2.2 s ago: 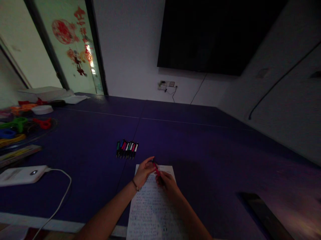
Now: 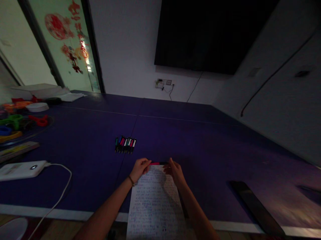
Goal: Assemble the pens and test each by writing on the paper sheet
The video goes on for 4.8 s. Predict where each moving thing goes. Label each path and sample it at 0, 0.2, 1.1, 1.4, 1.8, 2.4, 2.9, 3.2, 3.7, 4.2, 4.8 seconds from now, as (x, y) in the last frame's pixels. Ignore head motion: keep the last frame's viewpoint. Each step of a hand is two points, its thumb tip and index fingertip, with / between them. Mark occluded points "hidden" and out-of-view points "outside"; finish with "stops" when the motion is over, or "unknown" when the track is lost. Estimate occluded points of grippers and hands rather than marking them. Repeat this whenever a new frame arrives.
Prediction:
pink pen barrel: (156, 163) (152, 161) (153, 160) (152, 159) (151, 158) (154, 155) (150, 149) (152, 151) (154, 153) (158, 155) (158, 155)
thin pen refill: hidden hidden hidden hidden hidden hidden (156, 155) (160, 154) (158, 151) (162, 150) (149, 145)
black pen grip section: (164, 163) (159, 160) (159, 161) (159, 160) (158, 160) (158, 164) hidden hidden hidden hidden hidden
left hand: (152, 162)/(149, 168) (148, 158)/(146, 164) (148, 159)/(148, 161) (148, 158)/(147, 161) (146, 157)/(145, 160) (154, 151)/(154, 152) (153, 151)/(151, 152) (154, 150)/(153, 151) (156, 156)/(155, 156) (159, 153)/(159, 153) (151, 144)/(151, 149)
right hand: (169, 159)/(166, 164) (163, 158)/(164, 164) (166, 159)/(164, 161) (164, 160)/(164, 158) (163, 163)/(162, 160) (157, 161)/(154, 163) (159, 161)/(157, 161) (160, 158)/(158, 158) (158, 154)/(158, 153) (161, 153)/(159, 153) (156, 155)/(155, 156)

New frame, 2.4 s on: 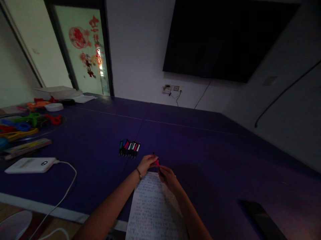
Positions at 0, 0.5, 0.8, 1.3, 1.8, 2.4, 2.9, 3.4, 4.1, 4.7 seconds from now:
pink pen barrel: (157, 162) (154, 155) (156, 157) (158, 160) (162, 162) stops
thin pen refill: hidden (159, 162) (163, 162) (161, 158) (165, 158) (152, 151) (150, 149) (158, 158) stops
left hand: (158, 158)/(158, 159) (157, 158)/(155, 159) (158, 156)/(157, 157) (159, 163)/(159, 163) (163, 160)/(163, 160) (155, 150)/(155, 155) (152, 153)/(152, 155) (159, 158)/(160, 158) (158, 165)/(159, 166) (156, 172)/(152, 180)
right hand: (160, 169)/(157, 170) (162, 168)/(160, 168) (163, 165)/(161, 165) (162, 161)/(161, 160) (165, 160)/(163, 160) (159, 162)/(158, 162) (159, 160)/(158, 160) (165, 157)/(165, 154) (163, 160)/(166, 174) (162, 169)/(164, 179)

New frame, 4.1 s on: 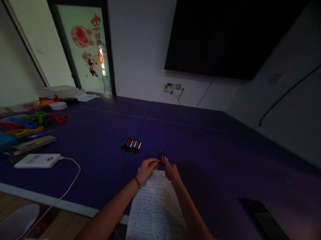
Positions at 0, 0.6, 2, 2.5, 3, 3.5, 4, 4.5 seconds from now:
black pen grip section: (161, 165) (160, 172) (158, 166) hidden hidden hidden (167, 160) (167, 160)
left hand: (159, 162)/(160, 163) (157, 169)/(153, 176) (153, 162)/(150, 170) (162, 157)/(161, 159) (168, 158)/(167, 157) (168, 157)/(166, 156) (149, 164)/(150, 163) (148, 206)/(153, 192)
right hand: (164, 158)/(167, 171) (163, 166)/(165, 176) (165, 167)/(166, 167) (173, 161)/(173, 163) (171, 161)/(170, 163) (170, 160)/(169, 162) (172, 162)/(168, 157) (170, 162)/(166, 157)

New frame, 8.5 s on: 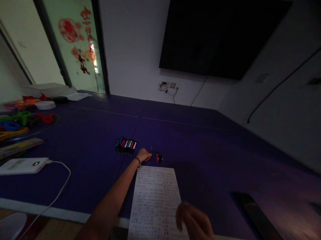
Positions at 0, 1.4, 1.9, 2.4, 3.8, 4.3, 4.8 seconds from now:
pink pen barrel: (157, 157) (157, 157) (157, 157) (157, 157) (146, 156) (146, 156) (151, 160)
thin pen refill: (151, 151) (146, 157) (146, 158) (153, 158) hidden hidden (158, 171)
left hand: (152, 156)/(151, 158) (150, 159)/(149, 159) (150, 159)/(149, 159) (154, 162)/(156, 163) (145, 157)/(145, 156) (146, 156)/(146, 157) (152, 161)/(151, 161)
right hand: (178, 199)/(177, 210) (159, 163)/(158, 163) (160, 164)/(158, 163) (156, 166)/(154, 166) (156, 165)/(154, 159) (157, 166)/(153, 167) (160, 164)/(159, 163)

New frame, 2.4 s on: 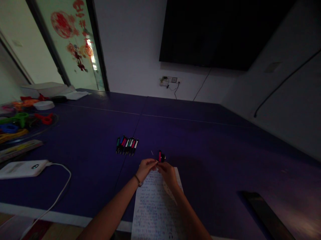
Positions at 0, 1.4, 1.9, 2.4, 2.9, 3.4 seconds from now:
pink pen barrel: (160, 156) (148, 155) (148, 156) (153, 160) (154, 160) (150, 157)
thin pen refill: (155, 157) hidden hidden (161, 171) stops
left hand: (157, 162)/(158, 162) (147, 156)/(147, 156) (148, 156)/(147, 156) (154, 161)/(154, 161) (155, 162)/(155, 161) (150, 158)/(150, 158)
right hand: (159, 166)/(157, 166) (159, 164)/(156, 159) (160, 165)/(156, 166) (163, 164)/(162, 163) stops

